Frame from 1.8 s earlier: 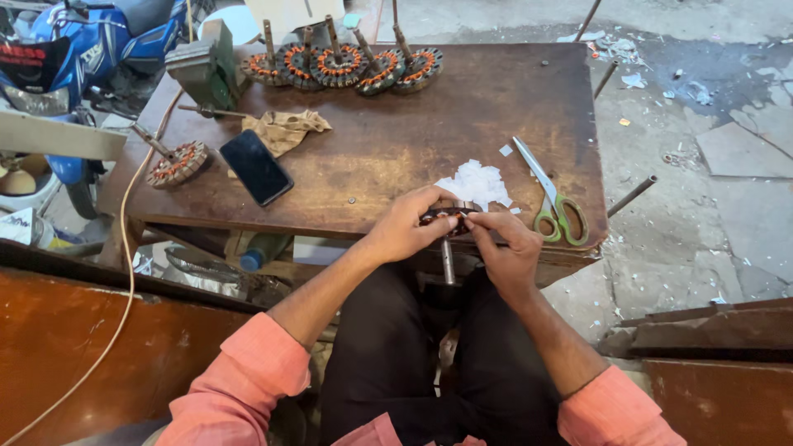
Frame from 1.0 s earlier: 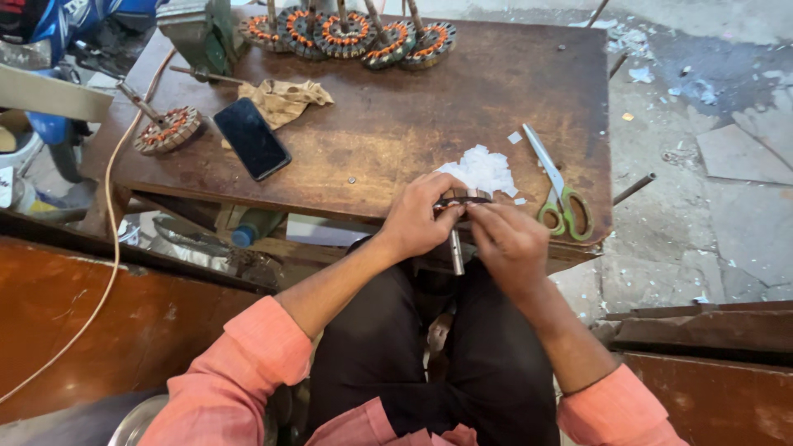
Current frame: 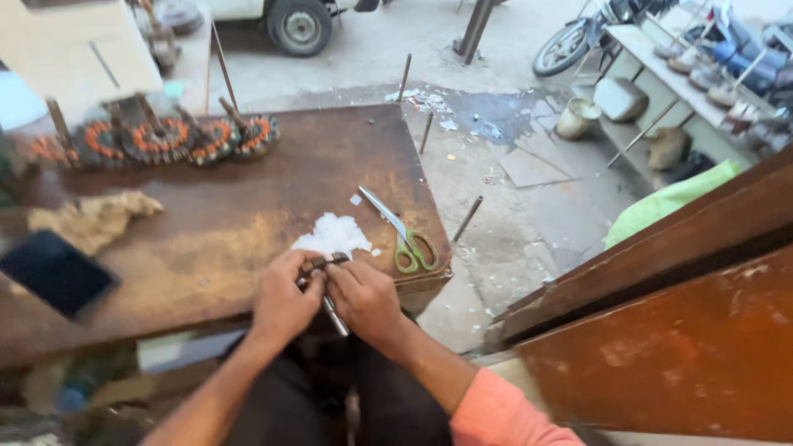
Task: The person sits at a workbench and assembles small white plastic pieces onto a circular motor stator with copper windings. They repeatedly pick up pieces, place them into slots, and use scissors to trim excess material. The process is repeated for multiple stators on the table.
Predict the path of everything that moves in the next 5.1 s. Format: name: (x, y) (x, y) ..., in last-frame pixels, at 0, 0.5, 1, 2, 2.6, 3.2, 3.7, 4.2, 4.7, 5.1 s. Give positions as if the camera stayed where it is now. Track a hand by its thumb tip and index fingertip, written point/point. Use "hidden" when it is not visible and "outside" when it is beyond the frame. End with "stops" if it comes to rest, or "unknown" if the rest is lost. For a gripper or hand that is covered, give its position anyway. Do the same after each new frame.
round motor stator with copper windings and shaft: (321, 266) (312, 271) (294, 280) (310, 266) (315, 269) (322, 267) stops
small white plastic piece: hidden hidden hidden (322, 280) (328, 282) (338, 267) (336, 274) (346, 260) (340, 263) (339, 264)
left hand: (320, 276)/(317, 261) (314, 278)/(312, 260) (311, 296)/(291, 261) (308, 272)/(303, 254) (311, 278)/(316, 257) (320, 273)/(321, 254) stops
right hand: (332, 280)/(331, 269) (327, 284)/(326, 274) (308, 264)/(310, 256) (331, 283)/(330, 277) (336, 278)/(335, 277) (347, 272)/(344, 265) (343, 277)/(345, 272) (351, 264)/(351, 256) (348, 267)/(348, 260) (348, 267)/(345, 262)

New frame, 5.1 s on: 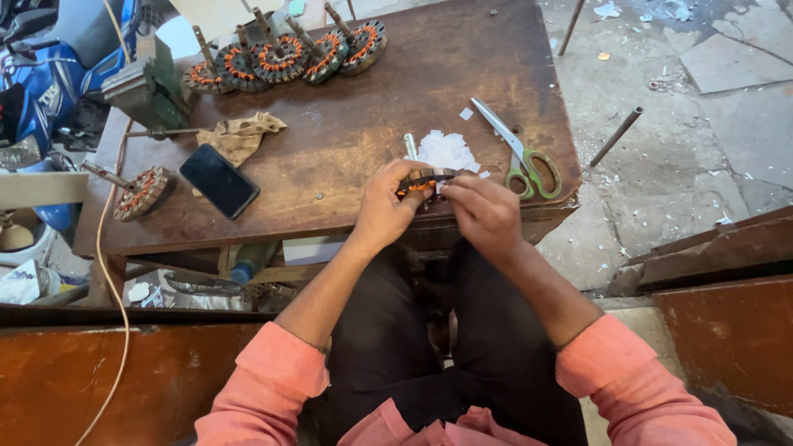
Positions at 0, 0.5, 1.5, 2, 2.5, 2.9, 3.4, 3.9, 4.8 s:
round motor stator with copper windings and shaft: (425, 183) (423, 185) (420, 187) (422, 181) (418, 186) (417, 179) (415, 184) (420, 182) (406, 181)
green-handled scissors: (518, 151) (518, 151) (518, 151) (518, 151) (518, 151) (518, 151) (518, 151) (518, 151) (498, 160)
small white plastic piece: (440, 187) (438, 183) hidden hidden hidden hidden hidden hidden (372, 155)
left hand: (426, 193)/(426, 171) (426, 192)/(427, 171) (426, 193)/(424, 178) (424, 186)/(421, 168) (423, 197)/(424, 178) (423, 194)/(424, 173) (423, 197)/(426, 178) (425, 191)/(421, 175) (371, 158)/(373, 145)
right hand: (450, 191)/(446, 186) (447, 187)/(446, 176) (440, 199)/(431, 189) (437, 193)/(435, 181) (444, 202)/(432, 189) (438, 193)/(435, 181) (452, 202)/(431, 189) (429, 200)/(434, 199) (499, 197)/(514, 167)

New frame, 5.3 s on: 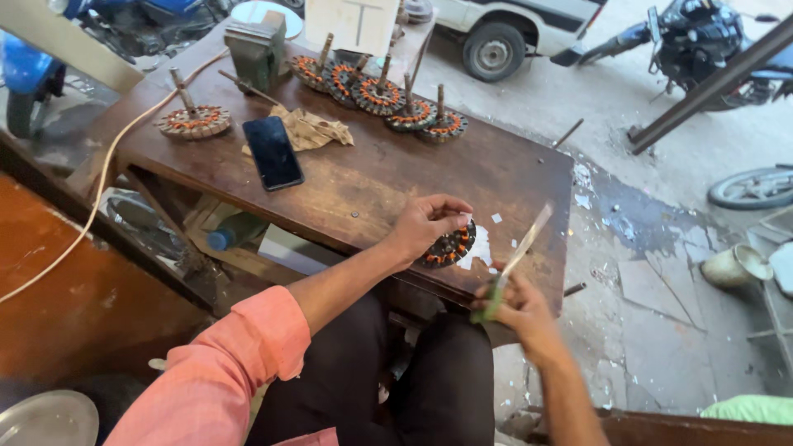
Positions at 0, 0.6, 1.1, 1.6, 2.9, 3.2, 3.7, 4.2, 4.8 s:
green-handled scissors: (511, 266) (471, 259) (476, 256) (535, 260) stops
small white plastic piece: (468, 218) (474, 223) (476, 228) (482, 230) hidden hidden hidden hidden hidden
left hand: (463, 221)/(467, 211) (466, 225)/(471, 216) (470, 228)/(473, 222) (474, 236)/(474, 229) (463, 226)/(466, 218) (463, 215)/(465, 208) (455, 224)/(456, 216) (452, 228)/(458, 225) (459, 224)/(460, 216)
right hand: (490, 305)/(495, 269) (436, 296)/(476, 242) (448, 295)/(485, 250) (484, 240)/(484, 231) (476, 223)/(471, 219) (477, 213)/(470, 213) (469, 221)/(464, 218) (476, 234)/(473, 231) (491, 222)/(487, 219)

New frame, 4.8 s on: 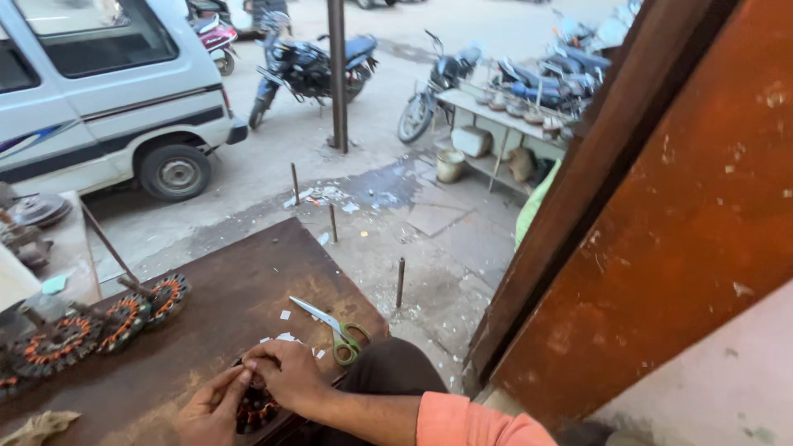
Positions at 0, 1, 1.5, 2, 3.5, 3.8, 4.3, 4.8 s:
round motor stator with copper windings and shaft: (253, 399) (253, 399) (251, 395) (269, 400) (274, 398) stops
small white plastic piece: hidden hidden (270, 366) (268, 402) stops
left hand: (243, 374)/(239, 366) (239, 381)/(237, 375) (245, 393)/(231, 379) (267, 414)/(258, 388) (263, 413)/(255, 394) (266, 413)/(256, 395) (262, 414)/(253, 402) (264, 414)/(251, 403)
right hand: (250, 360)/(247, 360) (248, 381)/(234, 370) (274, 369)/(273, 363) (278, 406)/(270, 402) stops

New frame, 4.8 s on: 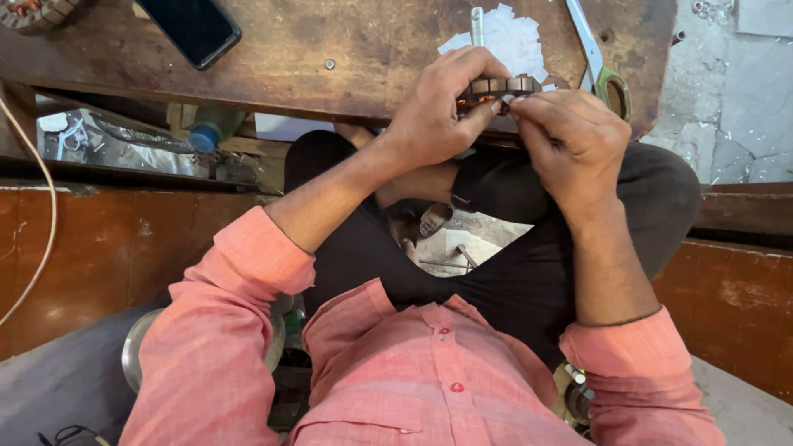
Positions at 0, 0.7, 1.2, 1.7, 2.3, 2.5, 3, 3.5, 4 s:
round motor stator with copper windings and shaft: (497, 92) (499, 98) (493, 120) (491, 124) (491, 112) (507, 86) (512, 79) (491, 94) (488, 84)
left hand: (497, 106)/(498, 82) (502, 116)/(508, 87) (481, 142)/(488, 99) (483, 146)/(488, 106) (488, 133)/(495, 100) (502, 108)/(510, 68) (502, 104)/(509, 60) (481, 107)/(500, 73) (476, 98)/(502, 71)
right hand: (520, 111)/(523, 107) (521, 107)/(539, 98) (505, 135)/(523, 96) (505, 133)/(519, 100) (505, 125)/(517, 90) (516, 112)/(525, 65) (522, 96)/(535, 60) (505, 108)/(499, 77) (503, 102)/(509, 69)

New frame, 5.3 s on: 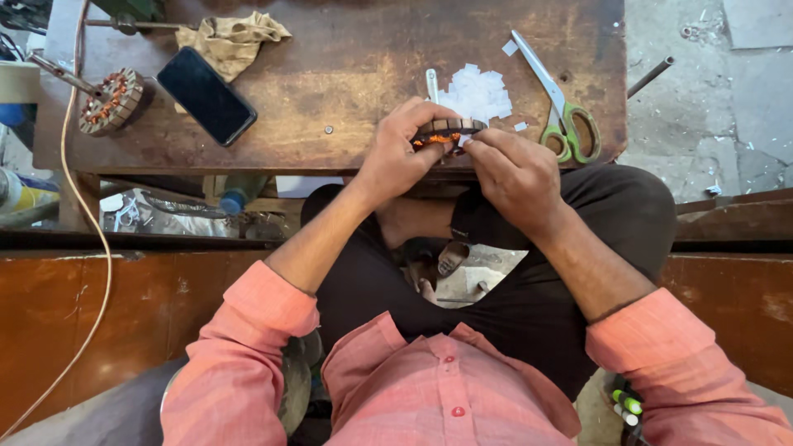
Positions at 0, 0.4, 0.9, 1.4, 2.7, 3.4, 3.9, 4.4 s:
round motor stator with copper windings and shaft: (446, 131) (444, 135) (445, 134) (449, 134) (442, 174) (448, 152) (450, 158) (444, 161)
left hand: (445, 146)/(453, 122) (444, 148)/(451, 122) (446, 145)/(447, 124) (450, 148)/(449, 128) (440, 192)/(432, 161) (449, 166)/(447, 139) (441, 174)/(444, 146) (446, 173)/(439, 151)
right hand: (473, 152)/(469, 144) (479, 150)/(471, 142) (473, 148)/(467, 139) (468, 153)/(459, 140) (462, 180)/(456, 153) (463, 169)/(459, 138) (460, 166)/(455, 132) (460, 170)/(453, 140)

